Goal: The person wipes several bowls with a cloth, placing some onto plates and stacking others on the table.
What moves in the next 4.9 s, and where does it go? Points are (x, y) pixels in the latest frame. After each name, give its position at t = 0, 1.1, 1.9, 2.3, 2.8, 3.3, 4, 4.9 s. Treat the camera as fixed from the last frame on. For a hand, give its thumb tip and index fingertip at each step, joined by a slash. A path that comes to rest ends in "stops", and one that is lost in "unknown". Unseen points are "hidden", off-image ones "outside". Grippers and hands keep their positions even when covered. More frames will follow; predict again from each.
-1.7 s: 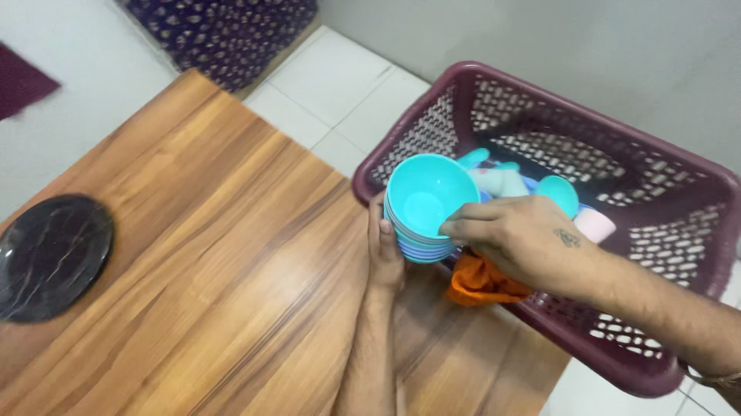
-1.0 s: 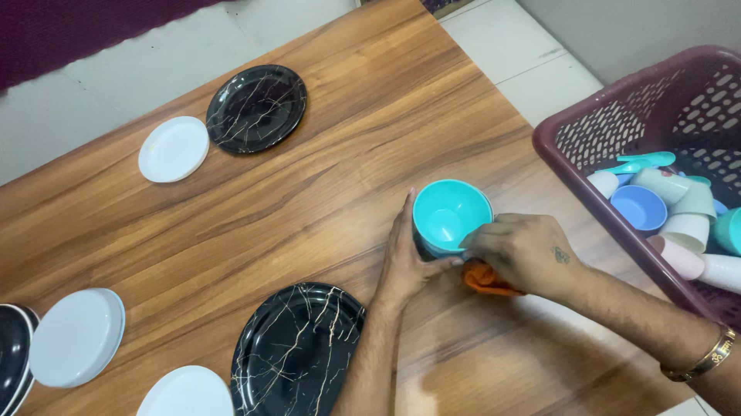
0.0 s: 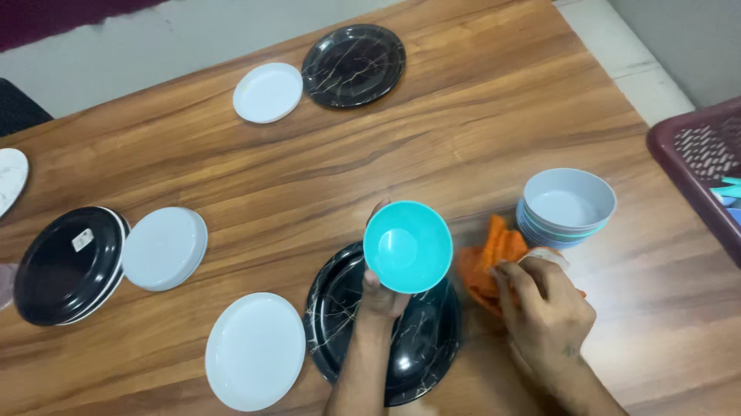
teal plastic bowl: (408, 246) (380, 247) (378, 241) (373, 254) (360, 256) (367, 258) (341, 263) (375, 253)
orange cloth: (496, 263) (367, 290) (374, 275) (374, 269) (364, 268) (387, 310) (357, 267) (388, 272)
left hand: (371, 277)/(389, 204) (330, 253)/(377, 227) (341, 237)/(379, 233) (349, 236)/(383, 228) (331, 247)/(358, 221) (343, 245)/(371, 226) (324, 243)/(364, 220) (349, 238)/(380, 221)
right hand: (495, 274)/(506, 261) (377, 321)/(358, 266) (396, 325)/(349, 278) (384, 282)/(355, 268) (376, 264)/(353, 247) (384, 276)/(364, 250) (365, 260)/(347, 236) (403, 273)/(369, 261)

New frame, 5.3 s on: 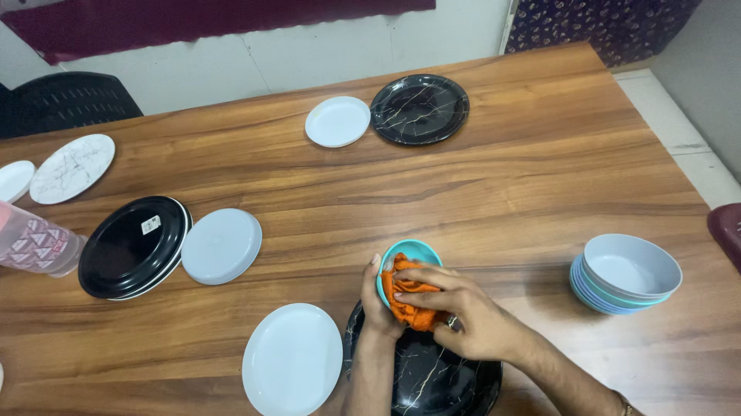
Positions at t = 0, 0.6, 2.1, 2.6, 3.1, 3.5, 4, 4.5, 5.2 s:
teal plastic bowl: (410, 270) (422, 282) (420, 298) (411, 276) (414, 271) (386, 230) (398, 268) hidden hidden
orange cloth: (413, 296) (420, 280) (428, 275) (425, 291) (465, 233) (415, 270) (417, 225) (416, 254) (418, 249)
left hand: (372, 255)/(415, 255) (394, 259)/(426, 249) (387, 269)/(422, 254) (367, 265)/(403, 248) (371, 268)/(395, 251) (379, 267)/(395, 243) (379, 286)/(404, 255) (374, 295)/(424, 252) (379, 295)/(437, 261)
right hand: (441, 324)/(401, 296) (433, 304)/(415, 288) (437, 296)/(429, 272) (401, 335)/(419, 275) (459, 245)/(458, 234) (420, 316)/(414, 285) (408, 238)/(413, 224) (402, 277)/(416, 258) (405, 276)/(412, 255)

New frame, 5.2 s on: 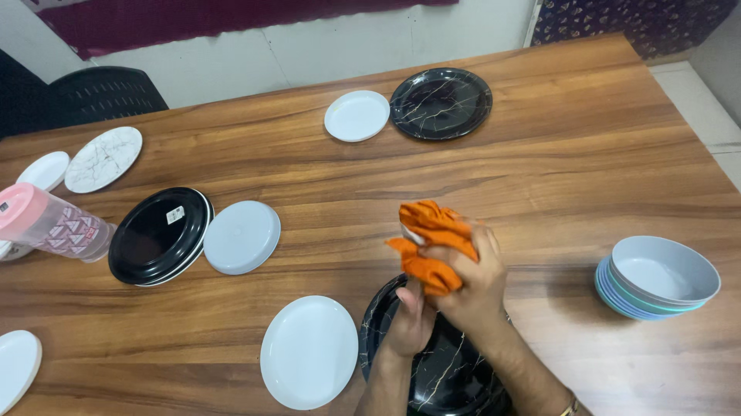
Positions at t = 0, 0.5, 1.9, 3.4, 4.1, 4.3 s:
teal plastic bowl: hidden (459, 260) (433, 300) stops
grey plastic bowl: (663, 272) (663, 272) (663, 272) hidden (484, 278) (476, 281)
orange cloth: (434, 243) (447, 235) outside (548, 308) (543, 291) (528, 311)
left hand: (394, 288)/(452, 256) (466, 291)/(470, 268) (599, 319)/(607, 286) (483, 265)/(525, 275) (475, 285)/(497, 279) (452, 269)/(479, 279)
right hand: (421, 270)/(428, 248) (482, 238)/(462, 236) outside (521, 348)/(540, 296) (526, 306)/(529, 285) (501, 307)/(528, 289)

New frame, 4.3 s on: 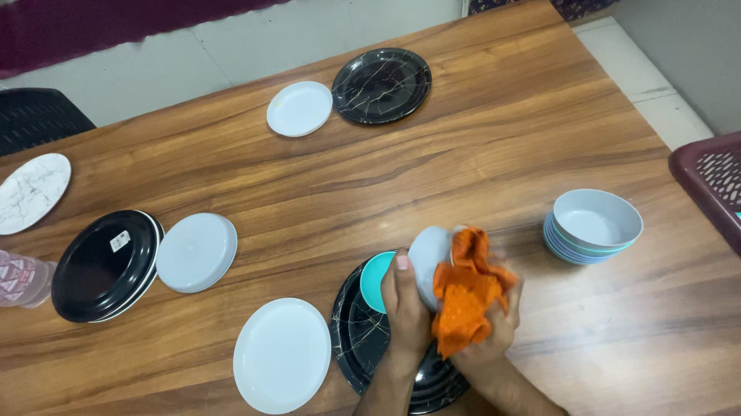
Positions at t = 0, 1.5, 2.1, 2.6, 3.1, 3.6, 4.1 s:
grey plastic bowl: (430, 266) (383, 262) (417, 235) (367, 226) (405, 228) (442, 272) (385, 269)
orange cloth: (469, 291) (417, 222) (426, 195) (402, 226) (429, 198) (417, 210) (396, 224)
left hand: (398, 261)/(427, 265) (322, 278)/(358, 256) (394, 274)/(415, 249) (387, 280)/(379, 215) (446, 327)/(424, 241) (463, 342)/(438, 263) (414, 276)/(410, 254)
right hand: (445, 291)/(467, 270) (419, 226)/(409, 223) (440, 204)/(420, 196) (406, 226)/(385, 218) (437, 221)/(433, 201) (431, 226)/(421, 216) (393, 252)/(392, 218)

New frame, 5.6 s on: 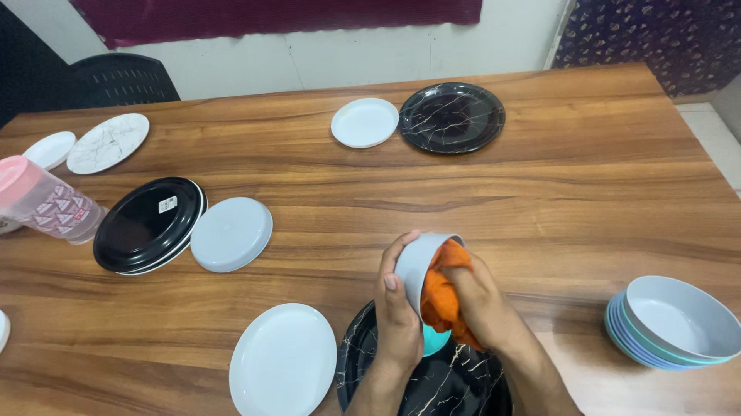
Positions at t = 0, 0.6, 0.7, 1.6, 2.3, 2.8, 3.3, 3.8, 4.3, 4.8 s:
grey plastic bowl: (426, 270) (392, 258) (389, 258) (406, 264) (396, 274) (401, 275) (410, 268) (403, 265) (403, 272) (394, 267)
orange cloth: (447, 295) (412, 260) (412, 260) (426, 259) (411, 259) (420, 303) (446, 249) (410, 287) (432, 261) (413, 266)
left hand: (385, 278)/(420, 235) (349, 253)/(379, 224) (345, 252)/(374, 225) (380, 257)/(390, 228) (377, 248)/(395, 231) (394, 256)/(401, 237) (398, 263)/(402, 230) (369, 252)/(395, 231) (389, 256)/(407, 234) (375, 250)/(392, 231)
right hand: (454, 261)/(430, 260) (409, 292)/(396, 242) (410, 295)/(396, 244) (431, 276)/(409, 241) (395, 284)/(388, 258) (410, 304)/(408, 287) (434, 259)/(441, 232) (416, 305)/(404, 274) (424, 276)/(414, 240) (400, 300)/(398, 252)

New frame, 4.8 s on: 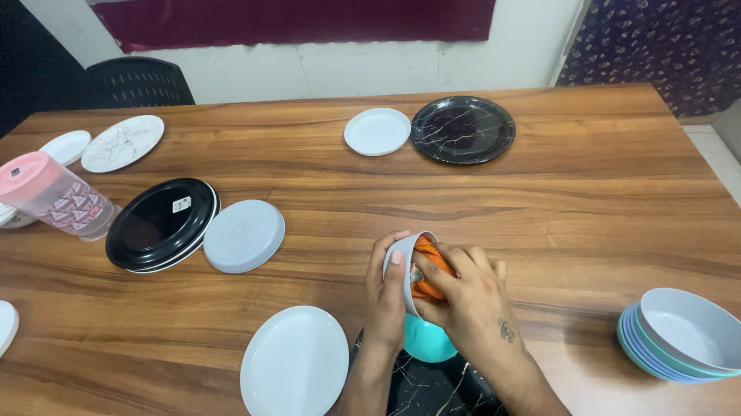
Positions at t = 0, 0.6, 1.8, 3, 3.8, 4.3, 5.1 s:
grey plastic bowl: (411, 270) (420, 274) (411, 254) (282, 317) (297, 322) (297, 330) (297, 330)
orange cloth: (430, 269) (441, 283) (483, 243) (447, 267) (429, 283) (536, 281) outside
left hand: (394, 252)/(408, 235) (419, 258)/(418, 239) (389, 252)/(390, 252) (300, 361)/(303, 344) (319, 356)/(319, 336) (405, 327)/(394, 299) (697, 375)/(713, 376)
right hand: (416, 303)/(416, 256) (422, 290)/(426, 259) (479, 273)/(493, 220) (455, 252)/(464, 248) (434, 266)/(431, 264) (566, 276)/(574, 274) outside

